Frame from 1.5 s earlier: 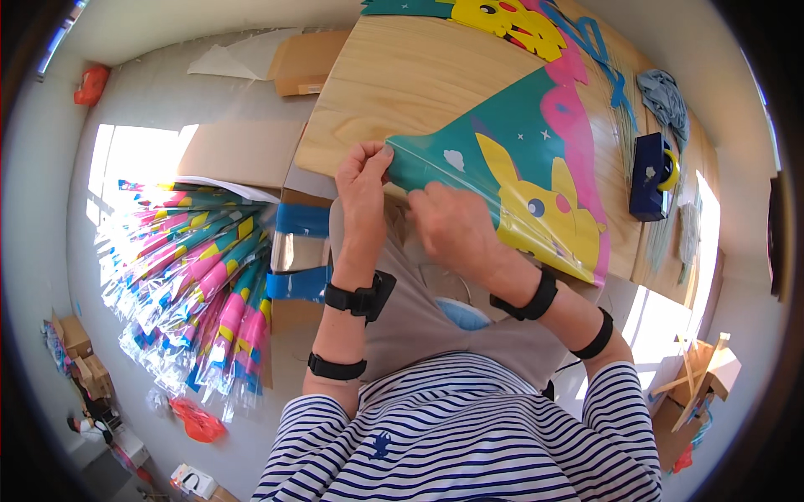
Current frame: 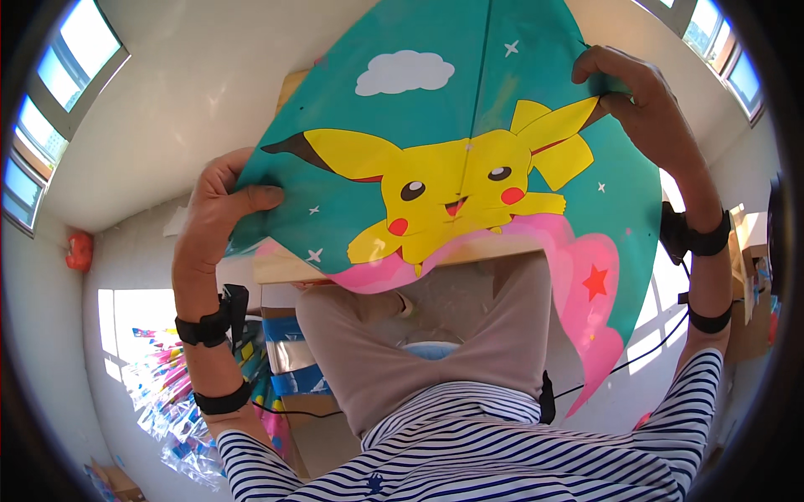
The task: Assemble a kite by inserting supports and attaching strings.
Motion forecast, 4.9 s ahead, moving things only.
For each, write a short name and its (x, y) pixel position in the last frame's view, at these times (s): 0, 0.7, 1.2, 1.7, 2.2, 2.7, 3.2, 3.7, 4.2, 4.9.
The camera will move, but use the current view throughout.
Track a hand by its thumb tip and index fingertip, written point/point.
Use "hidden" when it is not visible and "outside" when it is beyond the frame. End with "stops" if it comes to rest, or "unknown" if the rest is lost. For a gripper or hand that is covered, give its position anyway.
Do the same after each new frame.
teal and pink Pikachu kite sheet: (459, 157) (405, 220) (388, 221) (384, 215) (383, 214) (388, 224) stops
left hand: (279, 191)/(281, 170) (282, 189)/(278, 182) (286, 198)/(284, 173) (370, 259)/(357, 216) (369, 267)/(361, 224) (376, 281)/(367, 235) (363, 289)/(356, 243) (355, 289)/(352, 242) unknown
right hand: (606, 97)/(587, 82) (476, 145)/(461, 140) (460, 152)/(454, 140) (484, 233)/(500, 200) (501, 265)/(517, 235) (502, 274)/(510, 243) (565, 180)/(572, 175) (561, 154)/(566, 161) (569, 171)/(566, 176) (564, 182)/(559, 184)

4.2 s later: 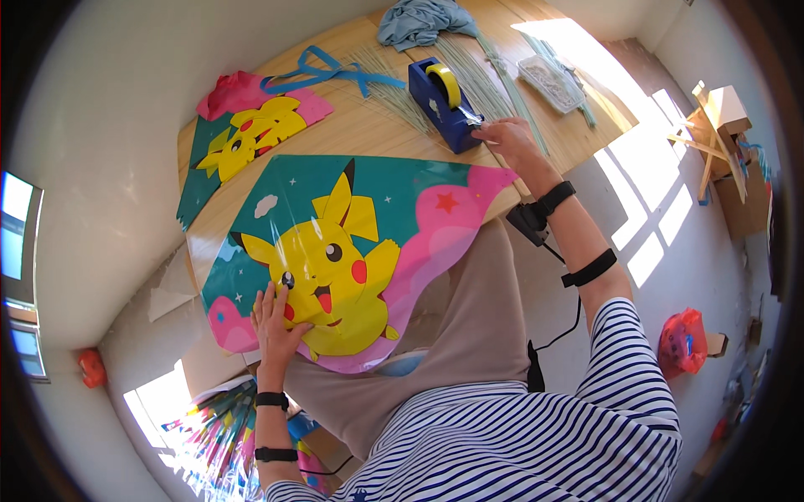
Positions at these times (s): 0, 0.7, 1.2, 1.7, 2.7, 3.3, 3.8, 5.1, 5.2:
teal and pink Pikachu kite sheet: (309, 256) (309, 256) (309, 256) (316, 262) (317, 264) (320, 244) (325, 249) stops
strip of clear tape: (472, 120) (475, 130) (475, 131) (480, 138) (478, 141) (261, 136) (294, 144) (301, 154) (301, 155)
right hand: (483, 123)/(483, 128) (482, 136)/(478, 140) (475, 136)/(475, 139) (486, 143)/(486, 147) (484, 140)/(484, 144) (286, 110)/(288, 111) (300, 108)/(289, 111) (292, 122)/(283, 118) (292, 124)/(283, 120)

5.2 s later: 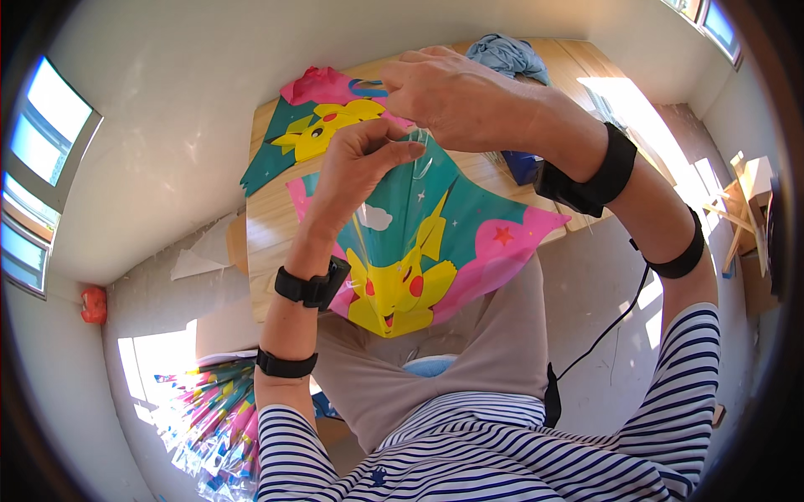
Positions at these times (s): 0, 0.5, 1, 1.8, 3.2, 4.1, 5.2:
teal and pink Pikachu kite sheet: (402, 241) (408, 244) (412, 265) (418, 274) (414, 256) (394, 168) (359, 223)
strip of clear tape: (420, 146) (424, 139) (424, 153) (424, 179) hidden hidden hidden
left hand: (416, 146)/(412, 149) (419, 154)/(419, 157) (407, 168)/(398, 173) (414, 172)/(410, 164) (367, 136)/(357, 125) (309, 218)/(318, 214) (418, 254)/(413, 235)
right hand: (419, 119)/(411, 113) (418, 124)/(435, 112) (428, 108)/(433, 98) (427, 163)/(439, 160) (413, 168)/(404, 157) (461, 21)/outside (453, 235)/(440, 205)

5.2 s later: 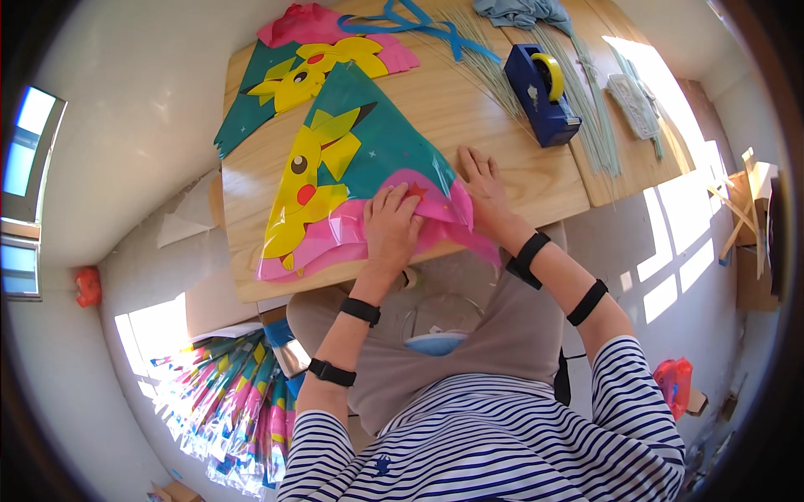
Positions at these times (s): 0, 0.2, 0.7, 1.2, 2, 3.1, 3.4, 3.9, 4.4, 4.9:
teal and pink Pikachu kite sheet: (352, 182) (349, 182) (323, 208) (322, 223) (315, 217) stops
left hand: (422, 218)/(415, 196) (391, 199)/(386, 193) (168, 240)/(171, 232) (196, 286)/(179, 285) (392, 276)/(393, 223) (418, 183)/(411, 163) (426, 182)/(423, 170) (429, 169)/(429, 162) (433, 157)/(431, 151) (433, 160)/(430, 153)
right hand: (461, 196)/(447, 161) (454, 190)/(445, 162) (491, 167)/(482, 137) (443, 225)/(437, 189) (512, 142)/(511, 140) (502, 230)/(506, 232) (509, 251)/(512, 252) (516, 213)/(514, 211) (498, 247)/(496, 224) (497, 249)/(497, 222)

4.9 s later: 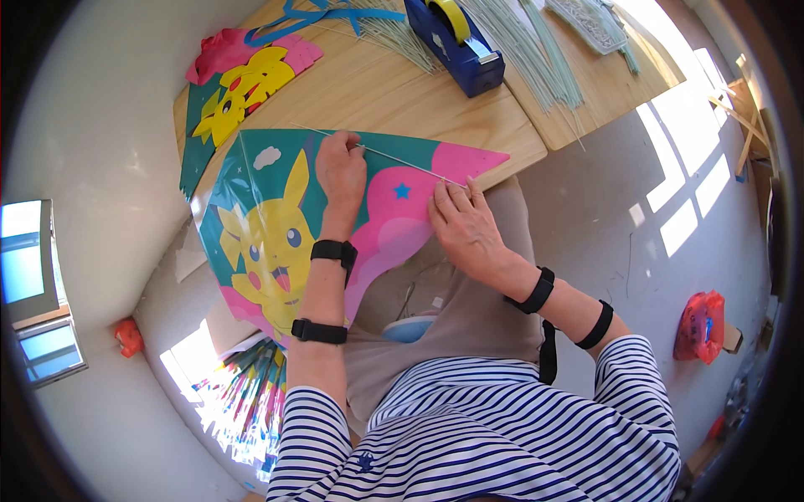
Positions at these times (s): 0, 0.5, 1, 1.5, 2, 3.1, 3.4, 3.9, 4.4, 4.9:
left hand: (360, 147)/(354, 141) (365, 147)/(362, 143) (371, 140)/(366, 137) (373, 140)/(366, 138) (375, 143)/(369, 139) (370, 142)/(365, 139) (373, 143)/(366, 139) (359, 145)/(355, 143) (368, 149)/(364, 154) (367, 143)/(363, 139)
right hand: (445, 225)/(437, 197) (445, 225)/(439, 197) (445, 227)/(438, 196) (442, 230)/(436, 197) (455, 205)/(461, 159) (446, 212)/(456, 166) stops

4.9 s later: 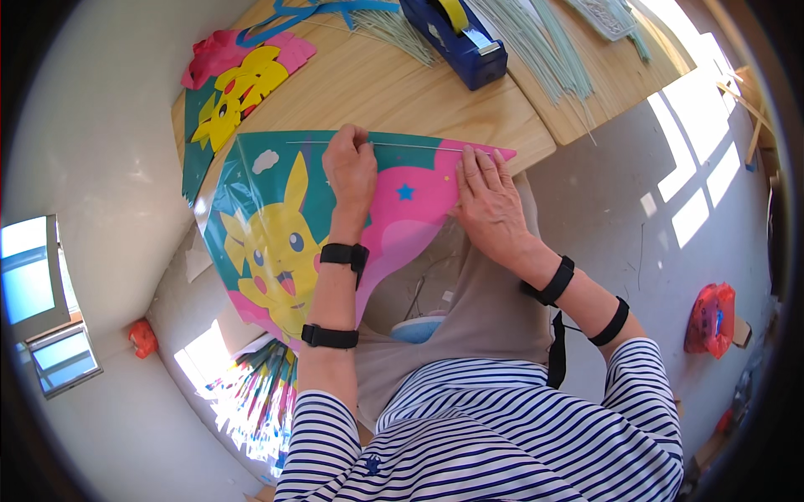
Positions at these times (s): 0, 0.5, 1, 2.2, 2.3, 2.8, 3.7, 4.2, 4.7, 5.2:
left hand: (366, 142)/(361, 138) (368, 139)/(364, 134) (365, 142)/(363, 138) (364, 143)/(363, 139) (364, 144)/(364, 139) (359, 152)/(354, 150) (359, 149)/(356, 144) (356, 148)/(352, 143) (414, 150)/(412, 144) (443, 149)/(441, 145)
right hand: (454, 209)/(462, 163) (455, 208)/(461, 164) (455, 205)/(461, 163) (453, 210)/(461, 166) (452, 211)/(461, 166) (454, 211)/(463, 165) (455, 210)/(463, 164) (467, 191)/(472, 162) (507, 153)/(507, 149) (505, 155)/(506, 150)

